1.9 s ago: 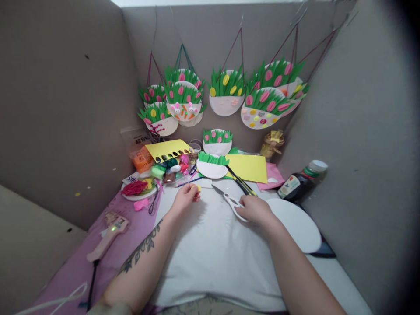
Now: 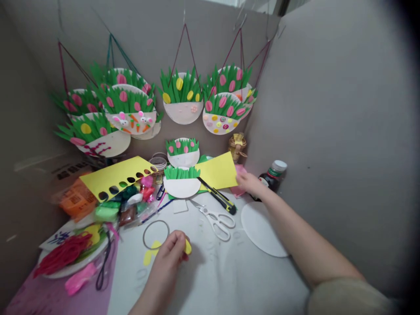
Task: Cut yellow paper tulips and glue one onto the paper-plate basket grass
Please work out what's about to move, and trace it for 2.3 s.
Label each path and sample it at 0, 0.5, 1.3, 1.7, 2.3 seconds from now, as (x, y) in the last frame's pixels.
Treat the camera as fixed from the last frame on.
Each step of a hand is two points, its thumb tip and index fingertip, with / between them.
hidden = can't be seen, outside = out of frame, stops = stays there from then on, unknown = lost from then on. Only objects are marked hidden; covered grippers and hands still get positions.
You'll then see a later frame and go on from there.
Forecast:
pink paper sheet: (239, 179) (248, 177) (202, 272) stops
left hand: (185, 235)/(186, 248) (185, 235)/(185, 246) (190, 241)/(191, 251) (171, 243)/(172, 245) (180, 245)/(183, 250)
right hand: (236, 178)/(233, 183) (247, 193)/(240, 188) (233, 230)/(232, 234) (233, 195)/(234, 190) (171, 187)/(169, 179)

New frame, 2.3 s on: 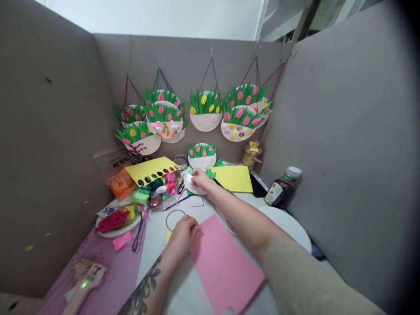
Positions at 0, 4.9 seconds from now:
right hand: (191, 181)/(189, 175) (244, 174)/(242, 178)

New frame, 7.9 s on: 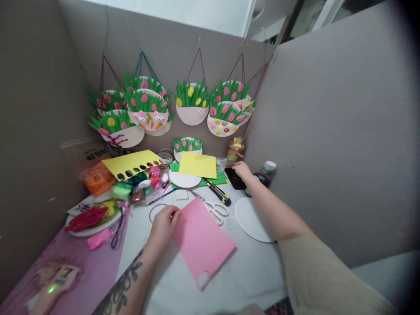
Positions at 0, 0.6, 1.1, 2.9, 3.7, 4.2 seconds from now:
small yellow paper tulip: hidden (158, 200) (174, 205) hidden (191, 218) (191, 218)
pink paper sheet: (202, 241) (184, 199) (201, 172) (236, 172) (238, 178) (238, 178)
left hand: (180, 212)/(181, 216) (154, 197)/(154, 198) (173, 202)/(171, 205) unknown
right hand: (230, 166)/(231, 165) (208, 196)/(210, 194) (204, 192)/(205, 184) (234, 192)/(234, 195) (194, 216)/(195, 219) (195, 217)/(196, 219)

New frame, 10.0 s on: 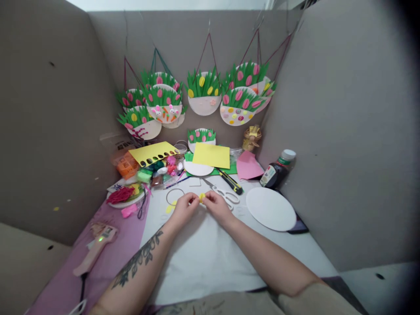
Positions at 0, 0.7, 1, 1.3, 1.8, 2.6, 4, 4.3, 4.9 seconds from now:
small yellow paper tulip: (202, 197) (202, 198) (202, 198) (219, 184) (219, 185) (229, 183) (223, 185) (217, 193) (245, 178)
paper-plate basket with green grass: (198, 165) (198, 165) (198, 165) (198, 165) (200, 159) (199, 200) (199, 202) (201, 202) (223, 179)
left hand: (198, 200)/(199, 203) (199, 199)/(200, 203) (198, 199)/(199, 203) (194, 186)/(194, 188) (192, 165)/(192, 168) (190, 215)/(190, 222) (161, 210)/(164, 210) (186, 218)/(187, 219) (193, 228)/(194, 209)
right hand: (202, 198)/(205, 201) (206, 196)/(207, 200) (205, 198)/(207, 202) (219, 186)/(221, 191) (222, 187)/(223, 192) (230, 185)/(232, 187) (227, 188)/(227, 191) (220, 194)/(221, 197) (244, 180)/(246, 181)

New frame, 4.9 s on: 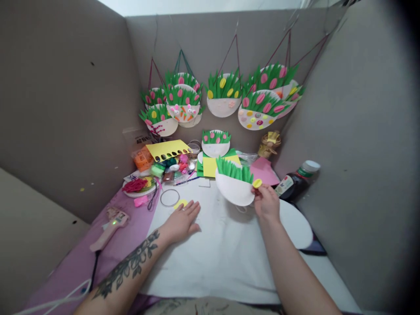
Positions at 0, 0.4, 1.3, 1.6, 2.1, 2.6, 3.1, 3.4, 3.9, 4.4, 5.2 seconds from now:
small yellow paper tulip: (257, 184) (219, 199) (225, 192) (225, 192) (233, 200) (234, 204) (235, 203) (236, 201) (239, 193) (206, 198) (191, 193)
paper-plate basket with green grass: (234, 182) (204, 203) stops
pink hot glue gun: (112, 227) (112, 227) (119, 200) (189, 191) (202, 203) (203, 205) (204, 206) (205, 207) hidden hidden (122, 232)
left hand: (198, 227)/(201, 208) (156, 211)/(157, 207) (122, 212)/(124, 212) (185, 191)/(197, 191) (199, 204)/(210, 213) (203, 208)/(210, 219) (203, 207)/(210, 222) (203, 208)/(210, 223) unknown
right hand: (256, 186)/(258, 188) (223, 200)/(224, 204) (229, 195)/(229, 199) (226, 196)/(229, 197) (230, 203)/(229, 202) (230, 207)/(228, 204) (231, 205)/(229, 204) (235, 203)/(232, 204) (236, 196)/(236, 196) (210, 200)/(210, 203) (196, 194)/(194, 196)

